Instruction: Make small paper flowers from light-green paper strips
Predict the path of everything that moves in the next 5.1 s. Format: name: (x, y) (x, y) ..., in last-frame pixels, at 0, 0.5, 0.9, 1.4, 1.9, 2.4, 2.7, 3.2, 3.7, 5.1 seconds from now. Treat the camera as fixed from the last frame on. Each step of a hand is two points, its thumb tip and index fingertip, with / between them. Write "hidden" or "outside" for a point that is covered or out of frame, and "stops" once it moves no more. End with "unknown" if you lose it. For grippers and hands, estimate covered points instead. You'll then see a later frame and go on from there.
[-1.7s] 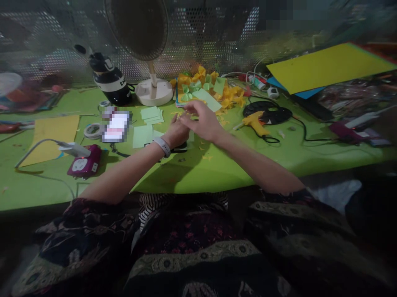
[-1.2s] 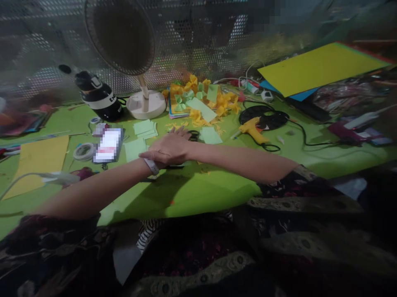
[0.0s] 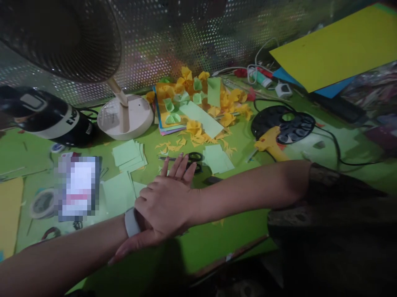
black stapler: hidden hidden hidden (163, 213) (152, 206) (144, 149) (160, 139) (165, 147) (159, 154) (159, 154)
folded light-green paper piece: hidden hidden hidden (186, 197) (188, 193) (195, 168) (194, 170) (192, 167) (183, 182) (186, 190)
right hand: (120, 252)/(143, 208) (119, 259)/(143, 210) (117, 252)/(134, 208) (188, 198)/(185, 192) (193, 198)/(185, 189) (204, 170)/(199, 160) (202, 170)/(199, 162) (204, 168)/(196, 161) (193, 182)/(188, 172) (189, 192)/(184, 178)

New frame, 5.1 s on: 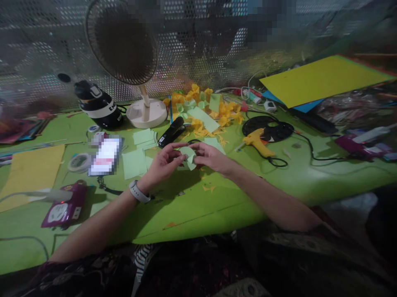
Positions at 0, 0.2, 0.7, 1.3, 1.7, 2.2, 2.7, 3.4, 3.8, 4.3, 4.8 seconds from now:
left hand: (189, 157)/(188, 145) (188, 159)/(187, 146) (191, 162)/(187, 147) (193, 165)/(189, 147) (188, 160)/(188, 145) (183, 156)/(185, 147) stops
right hand: (190, 160)/(187, 150) (189, 160)/(185, 152) (190, 163)/(186, 159) (185, 156)/(195, 162) (191, 154)/(196, 161) (192, 157)/(194, 164) (191, 155)/(195, 157) stops

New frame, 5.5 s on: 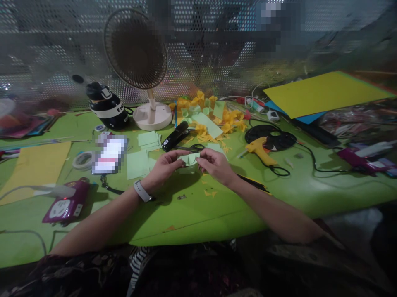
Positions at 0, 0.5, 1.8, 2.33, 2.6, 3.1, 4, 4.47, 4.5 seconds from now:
folded light-green paper piece: (190, 158) (189, 158) (189, 160) (188, 159) (188, 160) (187, 159) (178, 154) (180, 152) (180, 152)
left hand: (187, 161)/(190, 154) (187, 160)/(189, 153) (189, 164)/(190, 150) (189, 163)/(188, 148) (189, 164)/(188, 148) (190, 163)/(188, 148) (184, 157)/(181, 148) (182, 156)/(179, 144) (182, 156)/(179, 144)
right hand: (194, 160)/(198, 163) (194, 159)/(199, 163) (197, 160)/(189, 155) (195, 160)/(189, 157) (195, 162)/(189, 158) (194, 162)/(186, 157) (178, 179)/(178, 152) (182, 173)/(183, 146) (182, 173)/(183, 146)

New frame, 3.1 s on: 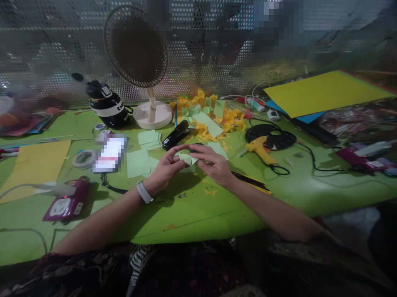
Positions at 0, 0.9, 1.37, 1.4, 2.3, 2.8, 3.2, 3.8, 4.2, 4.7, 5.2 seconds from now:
folded light-green paper piece: (188, 158) (179, 153) (180, 151) (181, 151) (188, 154) stops
left hand: (190, 162)/(189, 147) (185, 155)/(181, 147) (183, 154)/(180, 143) (183, 155)/(180, 143) (189, 157)/(185, 151) (188, 159)/(187, 152) (184, 157)/(187, 155) (187, 157)/(185, 158) (180, 146)/(178, 143) (184, 151)/(181, 145) (183, 151)/(180, 145)
right hand: (195, 161)/(187, 156) (178, 178)/(178, 151) (182, 172)/(184, 145) (183, 172)/(184, 145) (193, 158)/(189, 144) (194, 156)/(191, 156) (195, 155)/(193, 156) (195, 156)/(191, 157) (198, 152)/(196, 154) stops

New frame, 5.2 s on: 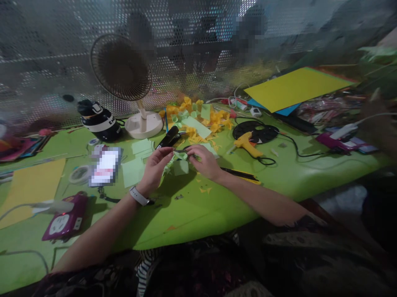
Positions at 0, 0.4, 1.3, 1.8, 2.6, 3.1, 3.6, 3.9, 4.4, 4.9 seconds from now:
left hand: (174, 154)/(172, 150) (175, 155)/(173, 150) (176, 155)/(176, 151) (177, 156)/(177, 153) (174, 163)/(181, 158) (174, 163)/(181, 159) (174, 164)/(179, 156) (177, 165)/(179, 157) (193, 184)/(179, 154) (182, 166)/(173, 143)
right hand: (188, 156)/(186, 157) (188, 157)/(186, 158) (192, 151)/(188, 148) (190, 153)/(186, 154) (191, 158)/(179, 156) (189, 160)/(181, 159) (187, 161)/(180, 156) (187, 161)/(179, 157) (176, 192)/(178, 149) (182, 162)/(176, 149)

